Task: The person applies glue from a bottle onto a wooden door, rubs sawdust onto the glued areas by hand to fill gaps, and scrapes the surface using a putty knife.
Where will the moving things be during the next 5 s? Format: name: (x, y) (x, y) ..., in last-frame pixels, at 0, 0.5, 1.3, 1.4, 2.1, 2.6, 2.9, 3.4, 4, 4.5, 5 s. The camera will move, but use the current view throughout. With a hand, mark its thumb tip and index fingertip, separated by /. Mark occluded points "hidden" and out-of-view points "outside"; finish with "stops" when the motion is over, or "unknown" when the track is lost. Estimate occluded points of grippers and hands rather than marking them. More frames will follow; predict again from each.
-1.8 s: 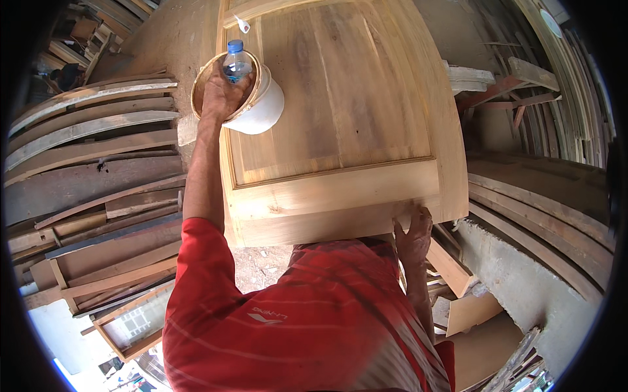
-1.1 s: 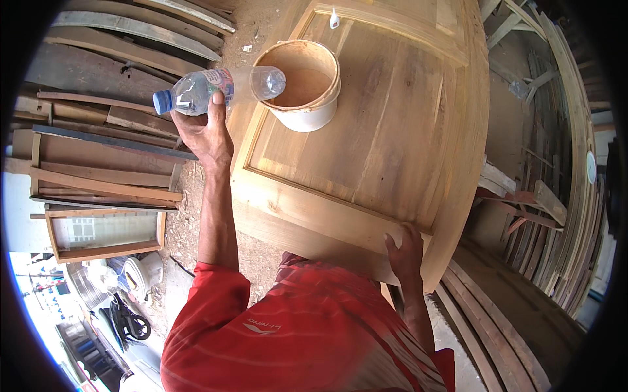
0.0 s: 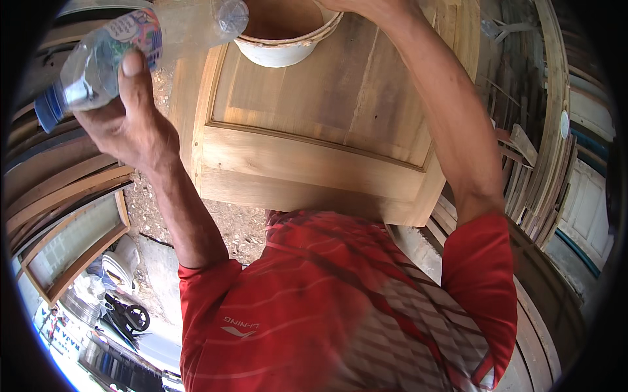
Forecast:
clear plastic bottle with blue cap: (140, 44) (244, 11) hidden hidden hidden hidden hidden hidden hidden hidden hidden
left hand: (130, 51)/(90, 57) outside (360, 137)/(356, 112) (363, 137)/(360, 111) (365, 137)/(366, 114) (365, 137)/(371, 113) (364, 134)/(361, 113) (367, 135)/(364, 113) (367, 137)/(374, 114) unknown
right hand: outside (382, 120)/(382, 118) (378, 116)/(377, 113) (377, 116)/(376, 112) (381, 132)/(375, 113) (387, 130)/(380, 116) (376, 110)/(380, 110) (370, 105)/(381, 105) (381, 108)/(386, 108) (377, 110)/(385, 113) (385, 120)/(390, 114)

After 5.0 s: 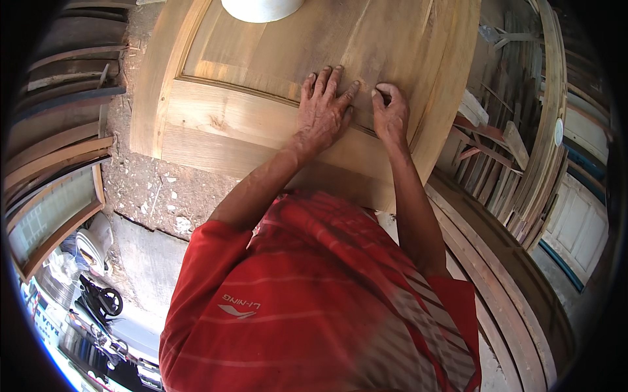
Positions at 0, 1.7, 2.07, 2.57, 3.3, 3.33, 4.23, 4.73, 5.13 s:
left hand: (349, 109)/(355, 80) (346, 110)/(354, 80) (345, 107)/(350, 75) (348, 105)/(352, 76) (254, 79)/(237, 45) (255, 79)/(238, 44) (175, 202)/(173, 190) (123, 189)/(121, 179) (97, 153)/(98, 147)
right hand: (369, 93)/(376, 88) (358, 115)/(364, 85) (352, 114)/(363, 87) outside (290, 118)/(308, 86) (287, 124)/(305, 92) (236, 154)/(253, 130) (237, 143)/(262, 125) (222, 123)/(259, 113)

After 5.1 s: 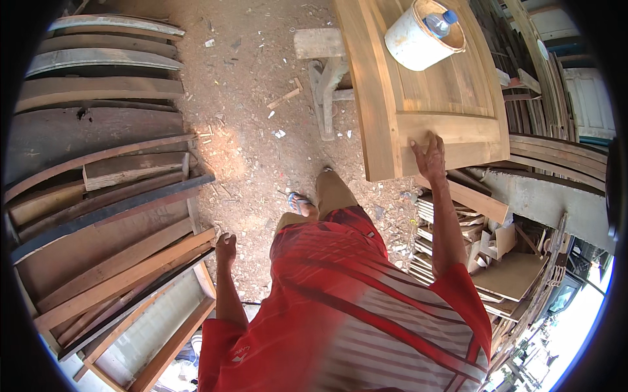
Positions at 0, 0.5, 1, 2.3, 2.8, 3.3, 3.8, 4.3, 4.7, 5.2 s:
putty knife with wooden handle: hidden hidden hidden outside outside outside outside outside outside (325, 100)
left hand: (237, 234)/(230, 231) (216, 174)/(209, 166) (194, 157)/(192, 159) outside outside outside outside outside outside (331, 60)/(363, 63)
right hand: (412, 144)/(434, 129) (359, 74)/(377, 56) (338, 22)/(354, 11) outside outside outside outside outside outside/(332, 12) (319, 100)/(313, 106)

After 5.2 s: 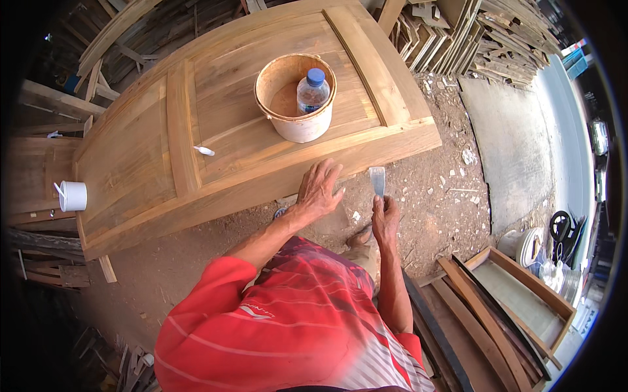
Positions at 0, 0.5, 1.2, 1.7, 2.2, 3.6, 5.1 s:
putty knife with wooden handle: (379, 193) (412, 163) (417, 128) (409, 99) (406, 73) (325, 30) (313, 40)
left hand: (338, 195)/(336, 164) (329, 183)/(315, 153) (338, 183)/(308, 165) (321, 196)/(303, 186) (354, 159)/(338, 164) (324, 55)/(306, 62) (323, 48)/(308, 59)
right hand: (379, 198)/(378, 200) (412, 171)/(411, 177) (422, 137)/(420, 138) (416, 108)/(414, 109) (411, 77)/(408, 77) (334, 29)/(323, 31) (319, 37)/(311, 40)

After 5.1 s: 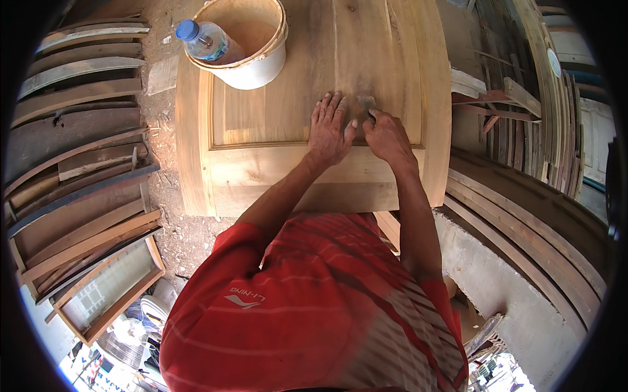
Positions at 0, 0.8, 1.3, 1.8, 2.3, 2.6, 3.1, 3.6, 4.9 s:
putty knife with wooden handle: (368, 113) (393, 123) (384, 115) (385, 119) (384, 121) (374, 118) (352, 64) (340, 48) (360, 54)
left hand: (354, 124)/(344, 100) (355, 125)/(349, 105) (351, 123)/(349, 102) (348, 122)/(347, 100) (351, 123)/(349, 98) (353, 125)/(352, 100) (317, 111)/(306, 88) stops
right hand: (369, 121)/(374, 114) (401, 134)/(397, 119) (402, 126)/(387, 112) (397, 132)/(384, 119) (393, 131)/(382, 119) (383, 131)/(371, 118) (362, 81)/(359, 65) (353, 66)/(348, 49) (323, 67)/(317, 46)

